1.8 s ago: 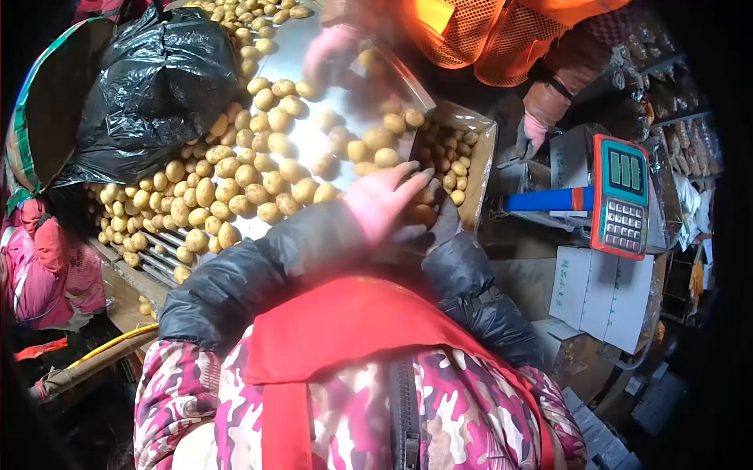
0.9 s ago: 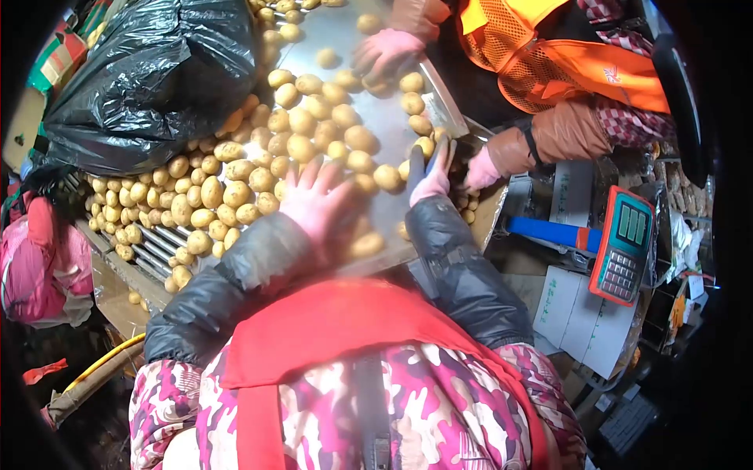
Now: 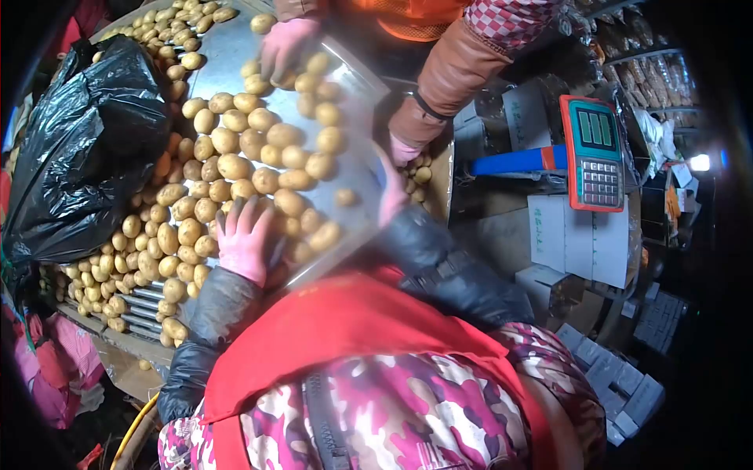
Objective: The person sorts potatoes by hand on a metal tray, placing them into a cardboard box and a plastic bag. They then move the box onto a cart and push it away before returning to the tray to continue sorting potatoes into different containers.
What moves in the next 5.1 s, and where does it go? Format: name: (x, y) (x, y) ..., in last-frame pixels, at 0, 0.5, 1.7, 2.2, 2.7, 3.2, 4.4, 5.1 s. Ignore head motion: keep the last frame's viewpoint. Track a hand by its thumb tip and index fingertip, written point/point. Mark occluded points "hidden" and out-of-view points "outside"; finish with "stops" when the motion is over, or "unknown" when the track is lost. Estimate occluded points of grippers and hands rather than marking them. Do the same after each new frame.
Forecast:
cardboard box of potatoes: (421, 176) (421, 176) (421, 176) (421, 176) (409, 171) (425, 165) stops
clear plastic box liner: (431, 182) (431, 182) (431, 182) (431, 182) (431, 168) (451, 162) (453, 150) (431, 156)
left hand: (280, 242)/(269, 206) (265, 236)/(251, 202) (373, 224)/(366, 196) stops
right hand: (371, 169)/(367, 148) (426, 185)/(417, 173) (505, 223)/(498, 217) (484, 219)/(483, 211) (412, 243)/(421, 241) (463, 211)/(466, 213) (494, 196)/(519, 171) (430, 238)/(426, 239)

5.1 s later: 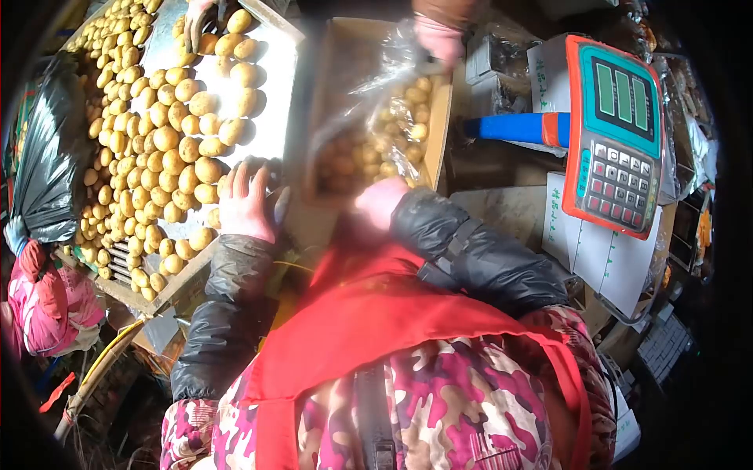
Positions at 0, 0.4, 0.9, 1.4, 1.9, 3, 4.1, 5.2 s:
cardboard box of potatoes: (379, 114) (379, 114) (379, 114) (378, 124) (370, 119) (450, 295) (581, 337) (571, 308)
clear plastic box liner: (379, 112) (376, 117) (398, 103) (385, 130) (379, 128) (451, 308) (592, 346) (590, 317)
left hand: (279, 190)/(264, 164) (283, 192)/(268, 166) (317, 165)/(315, 130) (399, 101)/(414, 83) (356, 38)/(355, 28) (417, 254)/(408, 235) (560, 334)/(553, 329) (557, 333)/(547, 337)
right hand: (372, 213)/(371, 212) (385, 137)/(379, 113) (467, 144)/(482, 129) (356, 209)/(343, 224) (387, 218)/(386, 222) (471, 356)/(469, 352) (603, 365)/(602, 366) (607, 313)/(609, 311)

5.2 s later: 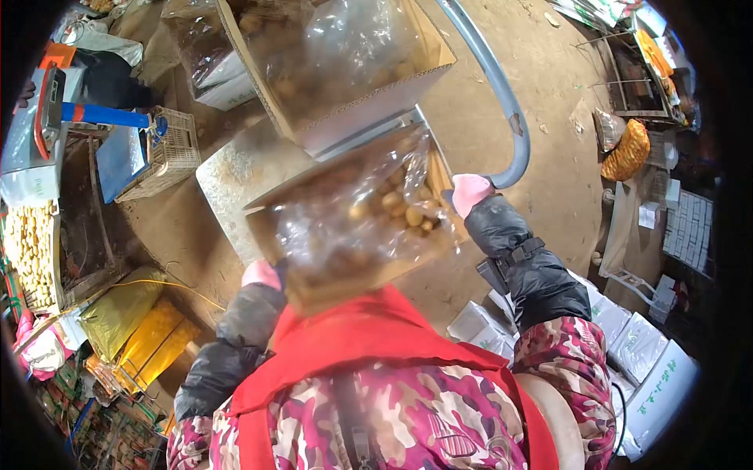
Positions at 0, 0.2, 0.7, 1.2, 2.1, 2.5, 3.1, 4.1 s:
cardboard box of potatoes: (353, 217) (367, 208) (362, 191) (362, 191) hidden hidden hidden hidden
clear plastic box liner: (353, 211) (365, 202) (327, 196) (327, 196) hidden hidden hidden hidden
left hand: (285, 262)/(276, 274) (302, 244)/(292, 254) (259, 282)/(262, 279) (182, 335)/(190, 332) (103, 338)/(109, 335) (58, 300)/(56, 297) (34, 240)/(30, 234) (37, 290)/(40, 283)
right hand: (443, 193)/(453, 189) (457, 182)/(467, 182) (348, 231)/(347, 216) (242, 223)/(246, 216) (92, 283)/(94, 268) (48, 249)/(44, 240) (56, 236)/(52, 232) (45, 166)/(45, 179)

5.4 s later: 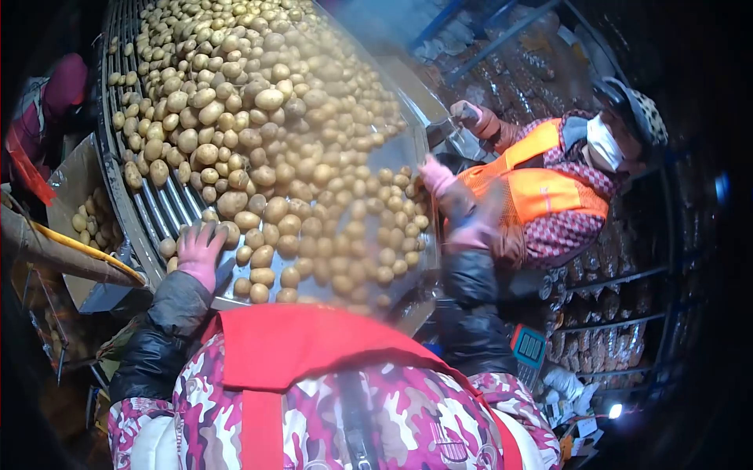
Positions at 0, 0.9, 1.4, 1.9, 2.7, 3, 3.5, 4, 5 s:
left hand: (228, 260)/(223, 229) (224, 253)/(221, 217) (207, 244)/(216, 220) (220, 251)/(219, 217) (222, 256)/(219, 223) (215, 264)/(212, 232) (219, 263)/(218, 230) (218, 268)/(212, 234) (380, 238)/(353, 248)
right hand: (442, 184)/(461, 161) (356, 166)/(370, 132) (360, 182)/(369, 160) (341, 279)/(342, 253) (343, 281)/(341, 253) (341, 285)/(341, 256) (345, 282)/(343, 254) (339, 281)/(340, 252) (464, 226)/(432, 251)

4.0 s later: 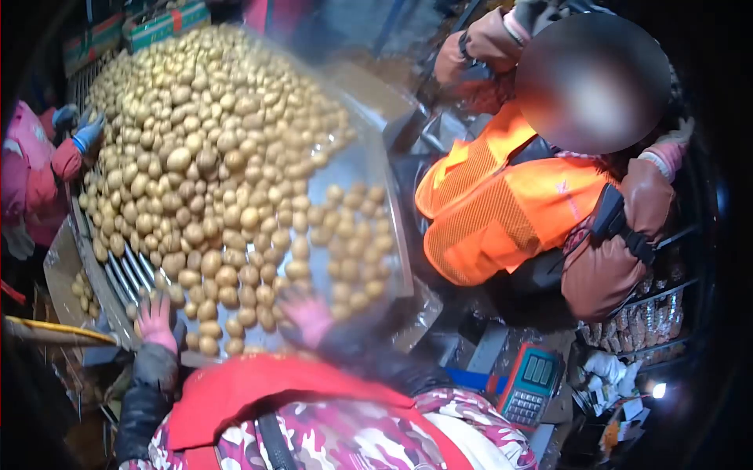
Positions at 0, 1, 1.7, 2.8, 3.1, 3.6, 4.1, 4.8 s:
large oval potato: hidden hidden hidden hidden (171, 285) (183, 302) (187, 295) (157, 372)
left hand: (176, 323)/(164, 294) (194, 324)/(189, 329) (130, 223)/(131, 223) (191, 297)/(184, 272) (157, 262)/(175, 258) (172, 271)/(193, 276) (166, 257)/(194, 266) (138, 343)/(157, 335)
right hand: (284, 328)/(281, 298) (317, 290)/(293, 321) (273, 309)/(277, 308) (253, 313)/(256, 309) (271, 332)/(269, 322) (274, 342)/(273, 332) (278, 336)/(284, 330) (274, 355)/(272, 344)

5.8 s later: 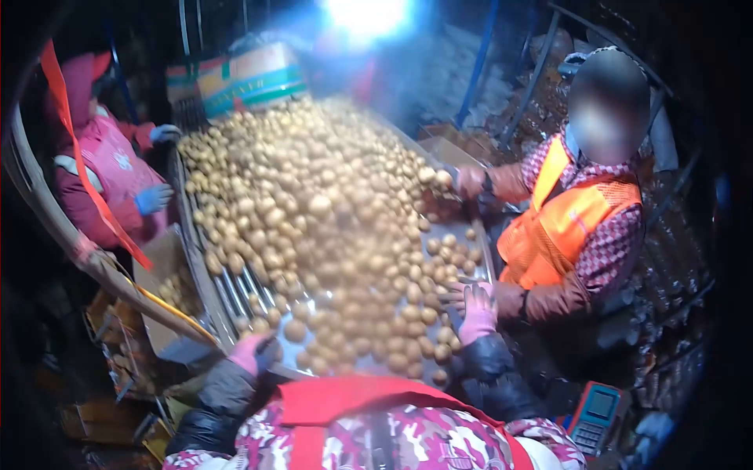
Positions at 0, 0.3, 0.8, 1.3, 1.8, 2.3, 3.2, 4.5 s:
left hand: (275, 349)/(274, 333) (295, 333)/(297, 319) (313, 325)/(312, 315) (329, 315)/(331, 301) (344, 313)/(346, 298) (345, 313)/(348, 301) (347, 314)/(352, 302) (349, 324)/(352, 309)
right hand: (455, 300)/(468, 277) (380, 282)/(406, 236) (345, 164)/(385, 129) (378, 330)/(385, 302) (473, 308)/(464, 298) (404, 228)/(428, 200) (391, 303)/(397, 282) (388, 333)/(395, 315)

